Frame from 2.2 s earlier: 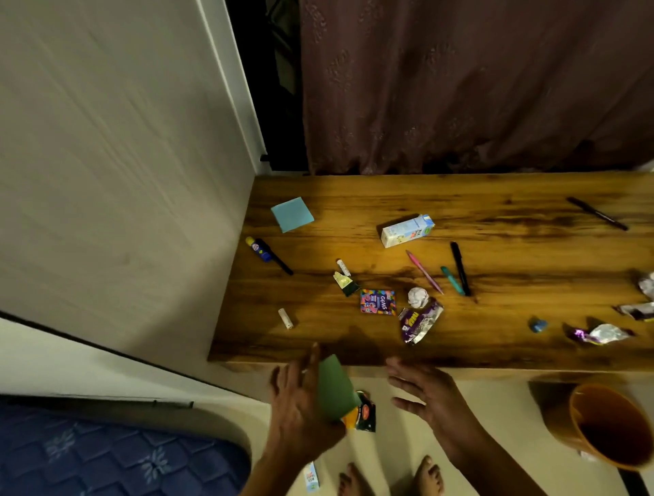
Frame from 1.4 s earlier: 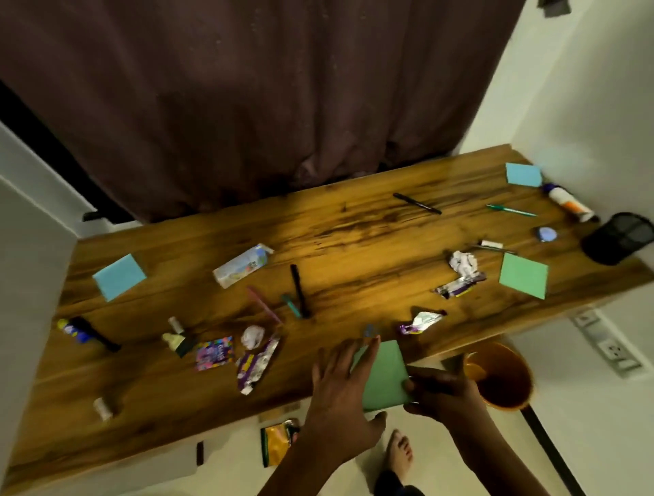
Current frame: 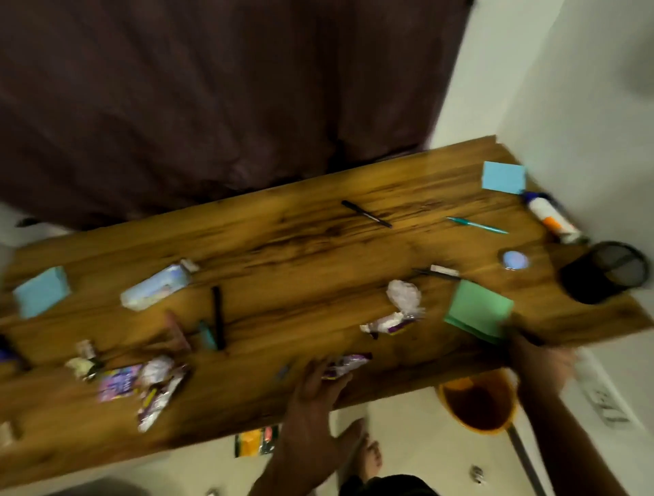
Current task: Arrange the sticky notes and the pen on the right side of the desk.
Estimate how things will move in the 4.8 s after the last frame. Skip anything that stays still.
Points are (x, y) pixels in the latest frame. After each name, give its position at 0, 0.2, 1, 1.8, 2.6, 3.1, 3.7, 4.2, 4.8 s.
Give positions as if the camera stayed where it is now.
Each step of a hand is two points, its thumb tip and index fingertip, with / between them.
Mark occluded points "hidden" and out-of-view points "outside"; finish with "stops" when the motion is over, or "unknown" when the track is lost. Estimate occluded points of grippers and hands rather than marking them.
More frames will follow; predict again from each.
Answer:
green sticky note pad: (480, 310) (466, 310) stops
black marker pen: (12, 354) (12, 354) (12, 354) (8, 358) (7, 383) (121, 382) (353, 356) (466, 339) (584, 284)
black marker pen: (219, 317) (219, 317) (219, 317) (219, 317) (217, 312) (238, 328) (380, 360) (477, 344) (601, 285)
left hand: (366, 425)/(351, 370) (322, 425)/(303, 376) (40, 473)/(35, 449) outside outside (82, 387)/(92, 389) (354, 358)/(361, 363) (473, 337)/(491, 350) (582, 268)/(595, 258)

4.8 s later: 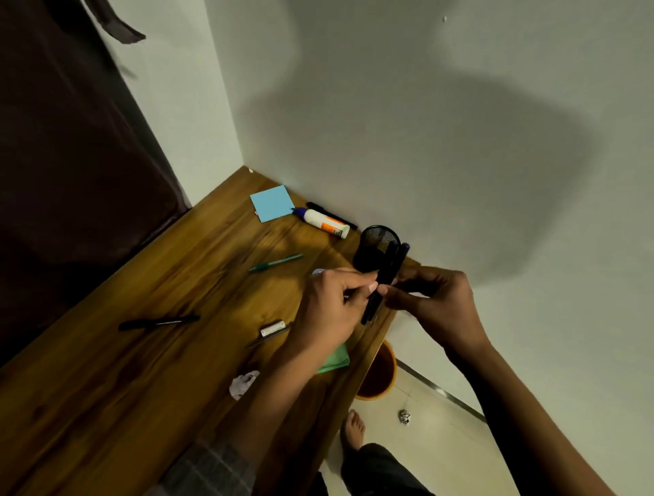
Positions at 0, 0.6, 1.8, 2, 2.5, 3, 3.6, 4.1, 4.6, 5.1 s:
black marker pen: (380, 283) (393, 217) hidden hidden hidden hidden hidden hidden hidden hidden
black marker pen: (389, 280) (388, 228) hidden hidden hidden hidden hidden hidden hidden hidden
black marker pen: (159, 322) (159, 322) (159, 322) (159, 322) (174, 311) (284, 240) (272, 253) (335, 239) (365, 248) hidden
black marker pen with blue tip: (331, 215) (331, 215) (331, 215) (331, 215) (331, 215) (313, 205) (351, 200) (392, 194) (398, 233) hidden
left hand: (371, 284)/(374, 269) (373, 237)/(376, 232) (220, 367)/(218, 371) (179, 333)/(183, 349) (169, 302)/(176, 312) (286, 227)/(286, 239) (273, 241)/(274, 251) (343, 234)/(338, 227) (383, 242)/(374, 238) (349, 266)/(331, 263)
right hand: (385, 293)/(387, 283) (387, 237)/(383, 229) (256, 282)/(253, 265) (253, 257)/(254, 242) (273, 234)/(277, 227) (316, 198)/(322, 195) (314, 198)/(314, 200) (396, 180)/(403, 171) (408, 230)/(411, 223) (386, 243)/(387, 230)

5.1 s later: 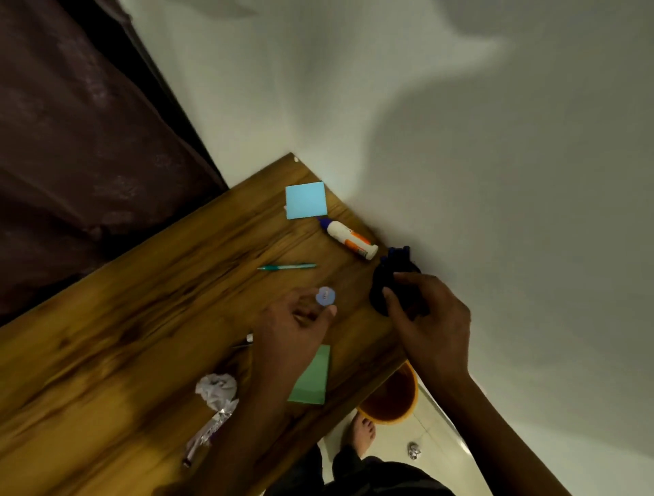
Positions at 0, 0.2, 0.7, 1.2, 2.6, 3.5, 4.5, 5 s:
pink pen: outside outside outside outside outside outside (385, 278) hidden
clear pen with teal cap: outside outside outside outside outside outside (419, 278) hidden
left hand: (337, 307)/(321, 295) (278, 340)/(264, 331) outside outside outside outside (390, 283)/(383, 271) (336, 288)/(310, 276)
right hand: (389, 292)/(397, 276) (348, 301)/(353, 286) (187, 400)/(190, 377) outside outside outside (426, 283)/(422, 266) (390, 272)/(394, 259)

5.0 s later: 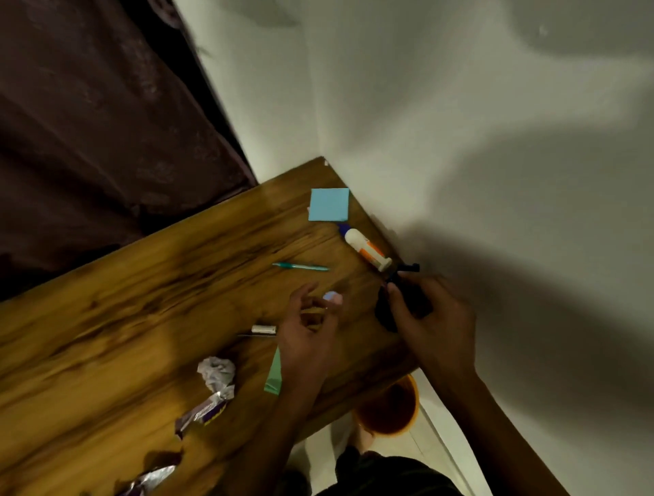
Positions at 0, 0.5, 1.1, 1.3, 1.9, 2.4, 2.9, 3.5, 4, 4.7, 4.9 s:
thin dark ballpoint pen: (260, 335) (260, 335) (243, 336) (240, 329) (340, 325) (433, 297) hidden hidden hidden hidden hidden
green ballpoint pen: (300, 266) (300, 266) (300, 266) (300, 266) (303, 268) (303, 278) (363, 306) (391, 297) hidden hidden hidden
left hand: (338, 295)/(316, 279) (112, 425)/(113, 417) (184, 404)/(184, 397) (194, 386)/(195, 377) (290, 286)/(283, 268) (305, 278)/(297, 278) (364, 300)/(357, 284) (398, 299)/(383, 280) (233, 362)/(218, 348) outside outside
right hand: (394, 288)/(400, 275) (266, 328)/(269, 321) (240, 335)/(243, 334) (233, 331)/(230, 328) (332, 294)/(337, 275) (451, 282)/(450, 269) (433, 296)/(436, 274) (434, 319)/(442, 294) (359, 332)/(361, 308) (94, 468)/(89, 434) outside

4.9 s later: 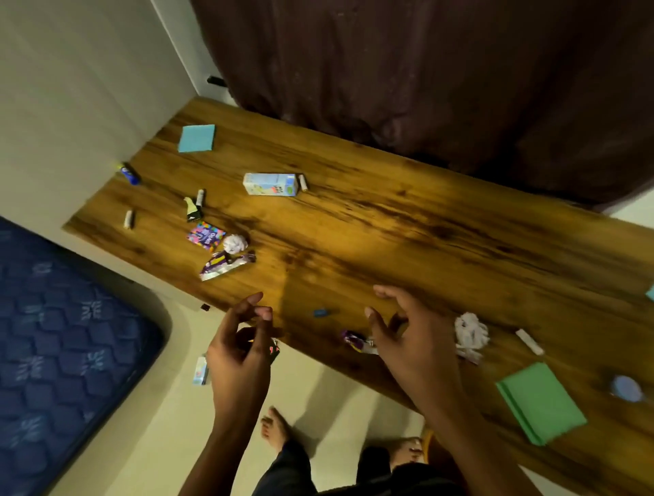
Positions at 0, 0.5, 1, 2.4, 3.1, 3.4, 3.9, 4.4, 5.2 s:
small blue pen cap: (321, 313) (321, 313) (321, 313) (321, 313) (337, 308) (410, 311) (548, 361) outside hidden
left hand: (265, 314)/(263, 301) (103, 283)/(106, 279) (111, 235)/(114, 235) (267, 266)/(271, 262) (346, 314)/(351, 305) (413, 319)/(421, 313) (552, 363)/(553, 353) outside outside
right hand: (368, 313)/(376, 290) (213, 285)/(222, 265) (195, 244)/(202, 226) (332, 327)/(348, 316) (444, 371)/(458, 360) (500, 378)/(518, 372) (592, 403)/(616, 400) outside outside

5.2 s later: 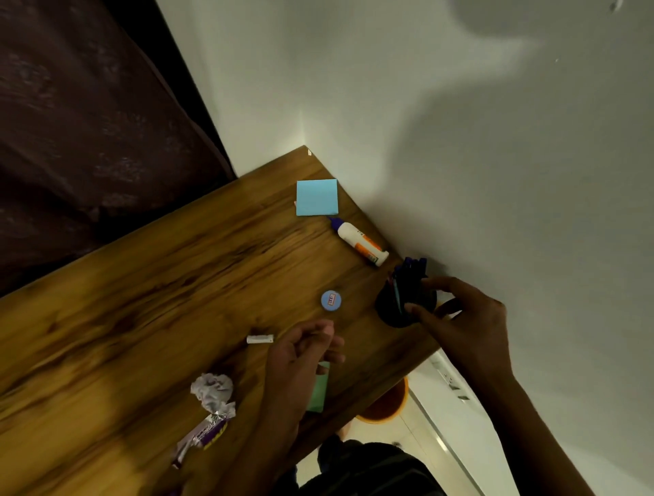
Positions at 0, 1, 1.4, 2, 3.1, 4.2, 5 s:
left hand: (326, 328)/(332, 325) outside outside unknown
right hand: (412, 308)/(423, 283) (179, 410)/(183, 371) outside outside outside outside outside

